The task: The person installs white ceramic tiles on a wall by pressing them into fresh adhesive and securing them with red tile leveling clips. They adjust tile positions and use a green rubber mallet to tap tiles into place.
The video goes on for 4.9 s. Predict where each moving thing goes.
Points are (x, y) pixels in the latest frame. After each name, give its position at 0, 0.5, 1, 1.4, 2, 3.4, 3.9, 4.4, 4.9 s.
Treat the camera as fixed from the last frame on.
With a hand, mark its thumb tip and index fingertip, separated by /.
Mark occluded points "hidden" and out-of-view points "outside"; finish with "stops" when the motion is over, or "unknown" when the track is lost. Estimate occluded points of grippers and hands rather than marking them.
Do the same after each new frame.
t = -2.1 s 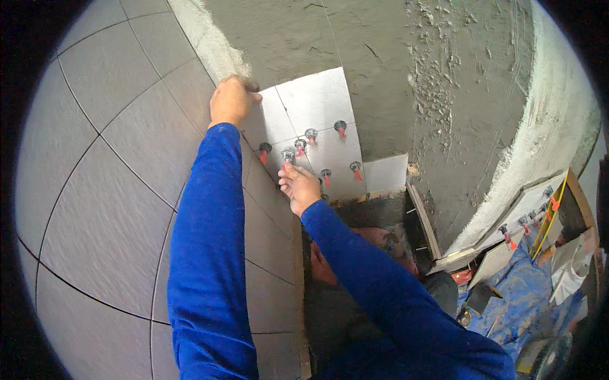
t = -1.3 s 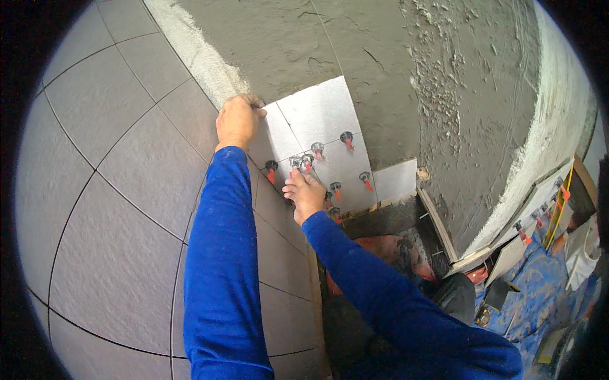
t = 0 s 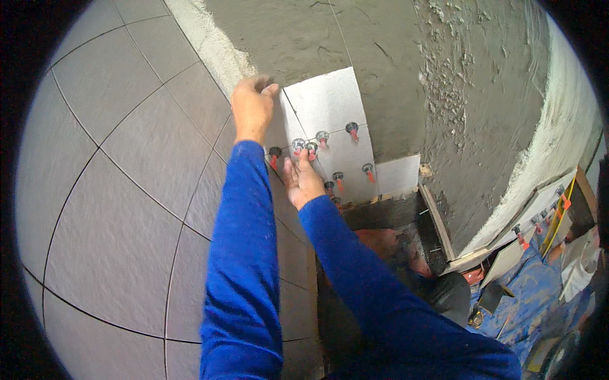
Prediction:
left hand: (272, 85)/(265, 80) (282, 156)/(295, 157) (299, 140)/(308, 139) (301, 144)/(305, 140) (305, 144)/(310, 143) (299, 143)/(306, 145) (291, 152)/(298, 155) (285, 174)/(291, 175) (267, 178)/(273, 172)
right hand: (307, 150)/(295, 154) (310, 155)/(314, 145) (302, 153)/(305, 149) (303, 151)/(308, 149) (303, 153)/(308, 150) (302, 153)/(306, 146) (312, 135)/(300, 110) (400, 265)/(405, 263) (369, 283)/(372, 278)

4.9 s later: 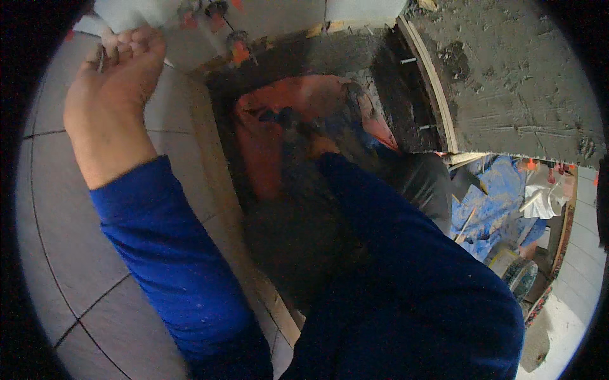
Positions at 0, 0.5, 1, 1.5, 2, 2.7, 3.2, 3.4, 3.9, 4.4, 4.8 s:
clear tile leveling clip with red lever: hidden (328, 135) (544, 145) hidden hidden hidden hidden hidden hidden hidden hidden
left hand: (99, 54)/(105, 37) (142, 38)/(167, 37) (509, 95)/(485, 94) unknown
right hand: (309, 149)/(311, 141) (317, 141)/(328, 132) (509, 164)/(540, 143) unknown

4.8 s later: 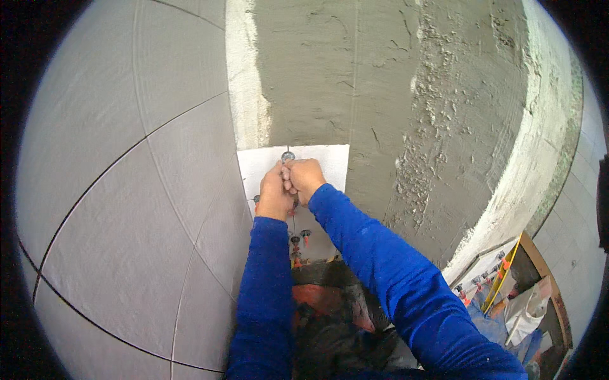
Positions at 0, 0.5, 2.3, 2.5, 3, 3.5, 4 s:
white ceramic tile: (257, 167) (257, 167) (257, 167) (257, 167) (257, 167) (272, 173) (271, 173)
left hand: (278, 160)/(287, 164) (281, 155)/(284, 164) (271, 155)/(266, 145) (271, 154)/(268, 143) (274, 164)/(265, 142) (256, 154)/(252, 142) (254, 151)/(250, 140)
right hand: (286, 159)/(283, 172) (286, 160)/(284, 171) (287, 159)/(282, 167) (288, 157)/(280, 165) (335, 174)/(337, 170) (285, 156)/(286, 145) (284, 157)/(280, 143)

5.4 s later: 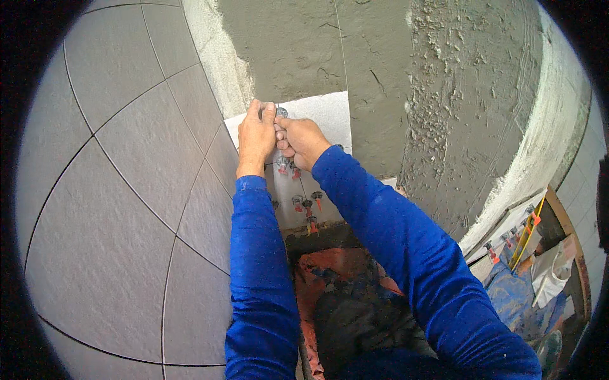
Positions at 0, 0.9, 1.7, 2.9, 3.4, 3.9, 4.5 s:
left hand: (273, 105)/(267, 109) (274, 112)/(267, 106) (272, 123)/(256, 122) (276, 112)/(277, 122) (280, 110)/(286, 113) (275, 112)/(279, 125) (259, 116)/(254, 108)
right hand: (277, 117)/(274, 128) (280, 109)/(294, 120) (281, 112)/(289, 122) (275, 118)/(275, 127) (274, 121)/(276, 126) (275, 122)/(280, 136) (290, 182)/(292, 154)

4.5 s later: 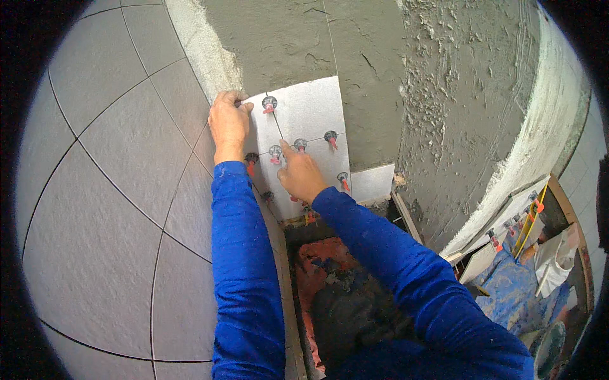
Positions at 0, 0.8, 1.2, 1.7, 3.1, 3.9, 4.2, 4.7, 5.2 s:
left hand: (249, 106)/(244, 99) (243, 102)/(234, 97) (280, 168)/(283, 174) (271, 158)/(283, 161) (279, 149)/(276, 154) (258, 163)/(261, 164) (274, 147)/(282, 157) (273, 146)/(284, 156) (253, 162)/(266, 156)
right hand: (284, 171)/(285, 144) (276, 162)/(283, 143) (271, 87)/(281, 82) (287, 160)/(299, 165) (281, 159)/(285, 169) (315, 213)/(317, 216) (390, 297)/(390, 294) (426, 302)/(429, 302) (403, 278)/(405, 276)

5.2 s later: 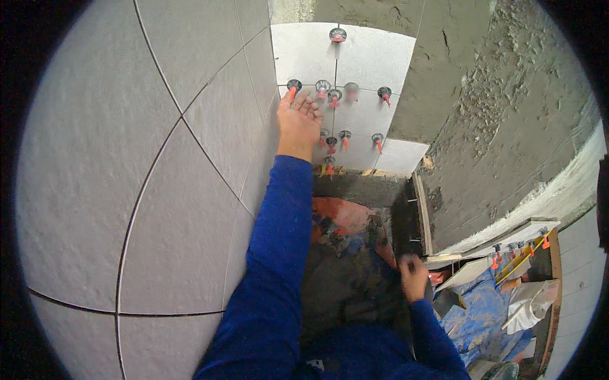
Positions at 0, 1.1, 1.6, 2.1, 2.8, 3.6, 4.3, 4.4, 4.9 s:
black tile leveling clip with red lever: (294, 88) (291, 87) (292, 88) (289, 88) (288, 88) (283, 90) (276, 90) (275, 90) (281, 89)
left hand: (291, 92)/(306, 91) (314, 106)/(310, 98) (298, 92)/(311, 91) (288, 104)/(303, 97) (275, 105)/(296, 101) (282, 87)/(265, 86) (269, 84)/(260, 81) (262, 86)/(255, 84) (276, 79)/(263, 80)
right hand: (402, 261)/(404, 259) (282, 99)/(297, 102) (285, 95)/(298, 101) (284, 102)/(291, 105) (276, 103)/(283, 109) (278, 102)/(268, 109) (265, 105)/(259, 102) (271, 95)/(263, 98) (279, 96)/(268, 105)

